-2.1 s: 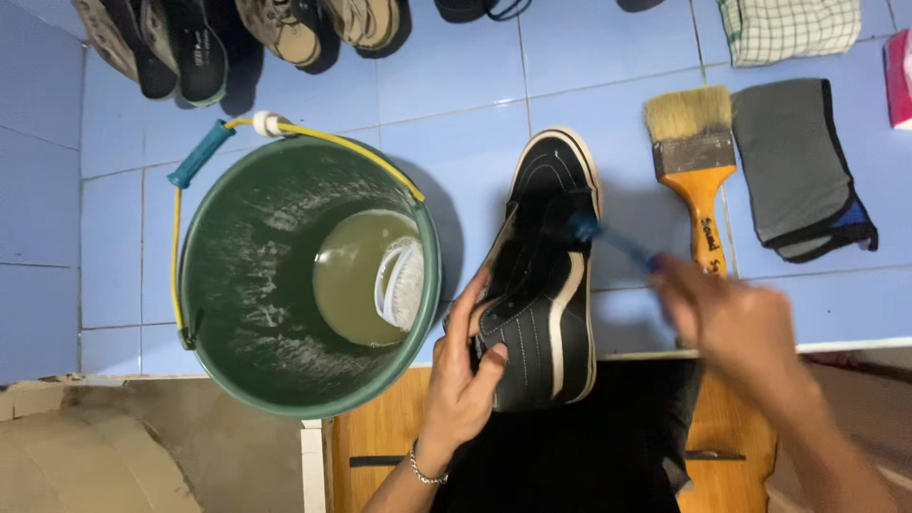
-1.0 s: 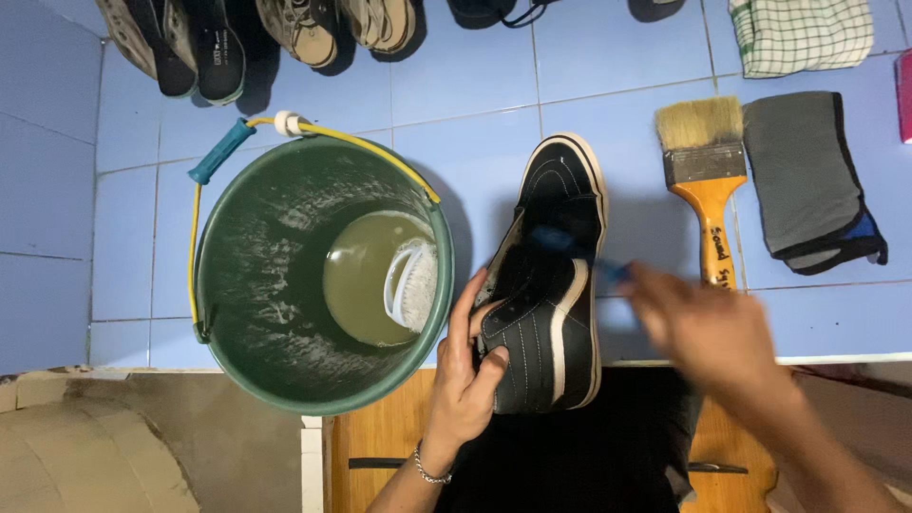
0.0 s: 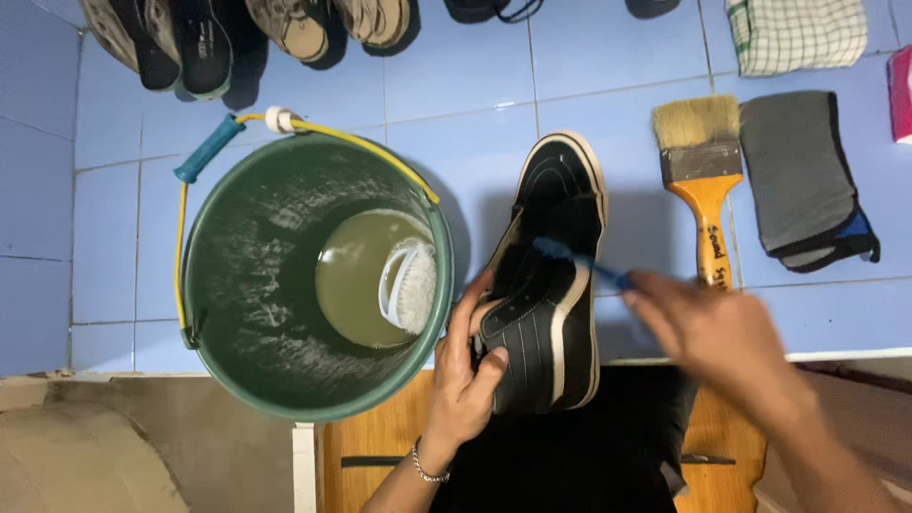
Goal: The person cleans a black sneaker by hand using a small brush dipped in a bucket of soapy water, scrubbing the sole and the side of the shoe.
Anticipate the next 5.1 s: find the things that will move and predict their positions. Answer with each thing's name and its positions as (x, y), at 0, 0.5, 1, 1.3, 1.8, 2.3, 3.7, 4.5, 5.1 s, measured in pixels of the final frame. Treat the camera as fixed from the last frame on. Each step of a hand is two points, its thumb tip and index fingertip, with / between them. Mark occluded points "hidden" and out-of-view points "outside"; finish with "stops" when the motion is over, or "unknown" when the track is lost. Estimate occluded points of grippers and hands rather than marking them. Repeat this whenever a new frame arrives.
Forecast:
blue toothbrush: (596, 268) (613, 269) (577, 312) (569, 323) (589, 291) (571, 328) (631, 251) (603, 284) (615, 268)
right hand: (632, 303)/(629, 280) (637, 300)/(652, 300) (614, 354)/(619, 327) (598, 357)/(614, 341) (645, 343)/(629, 317) (610, 359)/(625, 350) (665, 287)/(667, 293) (645, 307)/(658, 308) (654, 291)/(659, 266)

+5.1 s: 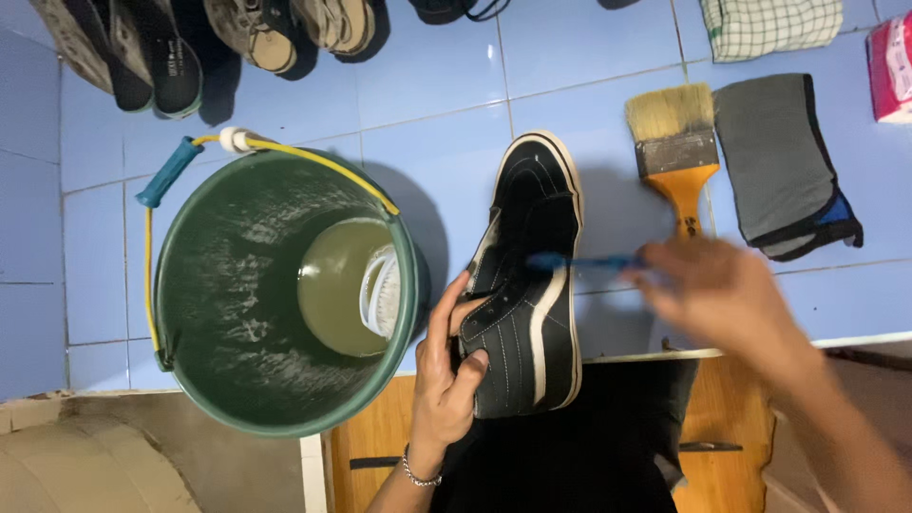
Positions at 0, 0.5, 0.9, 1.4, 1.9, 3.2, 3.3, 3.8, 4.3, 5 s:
blue toothbrush: (596, 262) (606, 226) (586, 232) (602, 177) (588, 236) (556, 308) (567, 297) (591, 263) (565, 310) (567, 304)
left hand: (482, 347)/(463, 275) (468, 347)/(451, 279) (466, 349)/(449, 280) (463, 350)/(451, 281) (464, 351)/(454, 281) (479, 348)/(457, 273) (477, 346)/(456, 272) (478, 350)/(460, 277) stops
right hand: (635, 284)/(640, 258) (639, 193)/(669, 224) (608, 160)/(637, 192) (641, 115)/(649, 123) (608, 176)/(614, 188) (610, 266)/(617, 280) (610, 260)/(622, 275) (641, 230)/(651, 247) (600, 267)/(609, 272) (610, 269)/(620, 276)

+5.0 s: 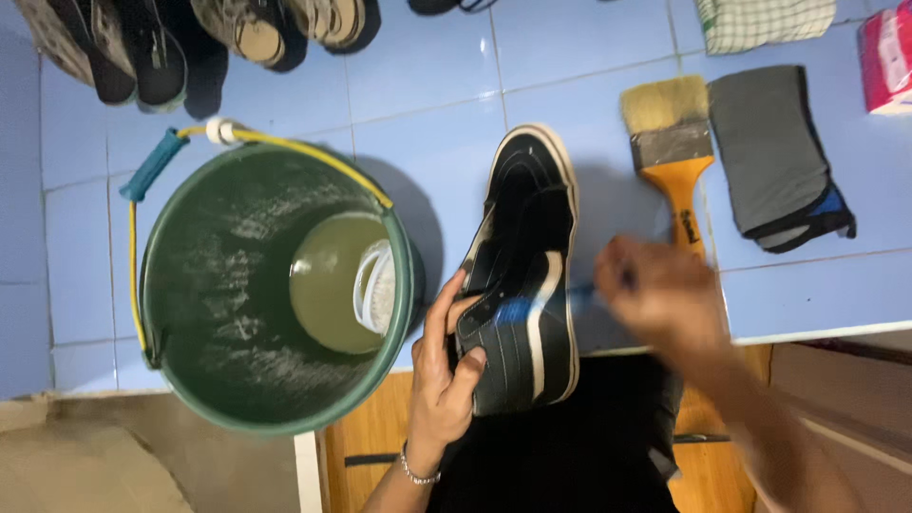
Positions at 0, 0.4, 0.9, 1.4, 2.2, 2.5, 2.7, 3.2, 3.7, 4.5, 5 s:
blue toothbrush: (561, 299) (572, 266) (534, 305) (570, 267) (578, 227) (583, 226) (609, 204) (620, 215) (591, 203) (581, 194) (591, 169)
left hand: (479, 347)/(458, 276) (479, 343)/(459, 274) (478, 346)/(458, 272) (481, 343)/(460, 270) (487, 343)/(468, 270) (491, 345)/(469, 271) (493, 344)/(471, 270) (480, 342)/(459, 269) (466, 347)/(430, 271) (461, 354)/(458, 295) (470, 350)/(454, 289)
right hand: (605, 264)/(614, 271) (626, 228)/(632, 238) (580, 262)/(592, 273) (614, 234)/(623, 251) (611, 238)/(626, 244) (616, 238)/(638, 257) (644, 221)/(668, 248) (656, 219)/(692, 246) (619, 130)/(639, 148) (569, 127)/(574, 131) (585, 123)/(578, 84)

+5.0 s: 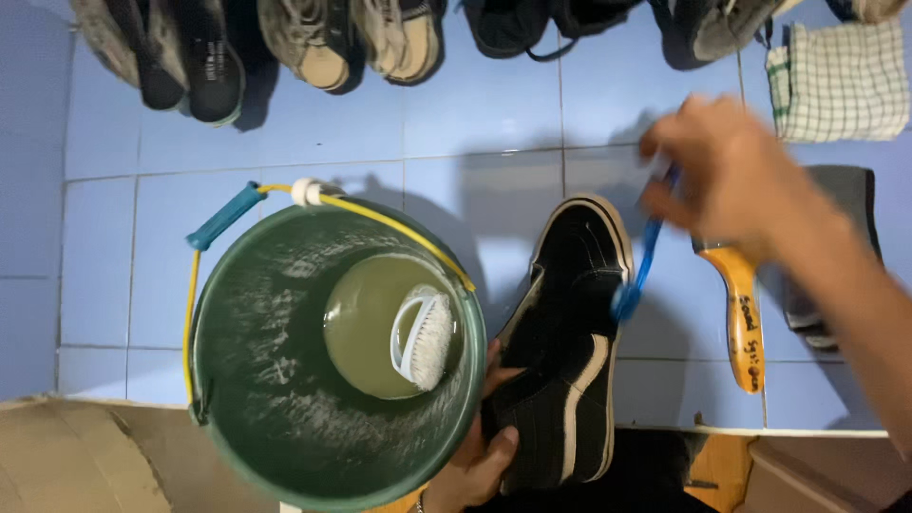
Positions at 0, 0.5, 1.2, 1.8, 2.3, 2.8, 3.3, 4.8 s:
blue toothbrush: (648, 245) (627, 248) (614, 303) (631, 303) (648, 317) (672, 285) (603, 362) (714, 318)
black high-top sneaker with white stripe: (561, 351) (567, 347) (570, 353) (573, 350) (576, 351) (572, 344) (578, 346) (584, 348)
left hand: (514, 423)/(498, 351) (526, 421)/(502, 337) (529, 425)/(501, 337) (535, 423)/(508, 336) (536, 424)/(507, 333) (529, 420)/(506, 335) (535, 423)/(512, 331) (549, 428)/(519, 332)
right hand: (648, 199)/(646, 159) (658, 185)/(660, 168) (653, 253)/(674, 233) (679, 260)/(686, 255) (697, 274)/(694, 266) (729, 239)/(733, 249) (640, 313)/(642, 304) (776, 294)/(769, 291)

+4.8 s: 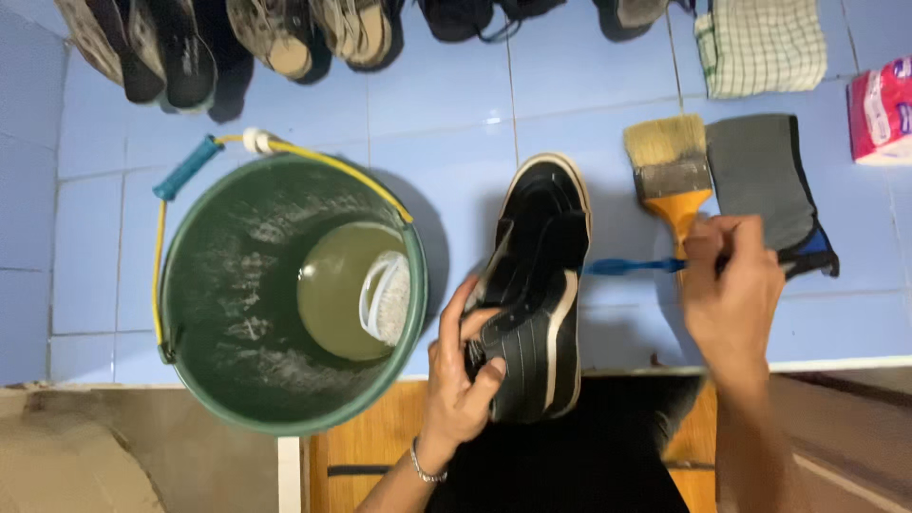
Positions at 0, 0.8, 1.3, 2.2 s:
blue toothbrush: (656, 265) (607, 165) (310, 278) (311, 300)
black high-top sneaker with white stripe: (532, 295) (543, 321) stops
green bucket with yellow handle: (294, 294) (294, 294) (310, 293) (317, 289)
left hand: (498, 365)/(469, 282) (331, 459)/(320, 456) (307, 446)/(294, 387) (304, 446)/(316, 397)
right hand: (705, 234)/(702, 235) (643, 240)/(637, 213) (397, 269)/(337, 253) (356, 293)/(346, 297)

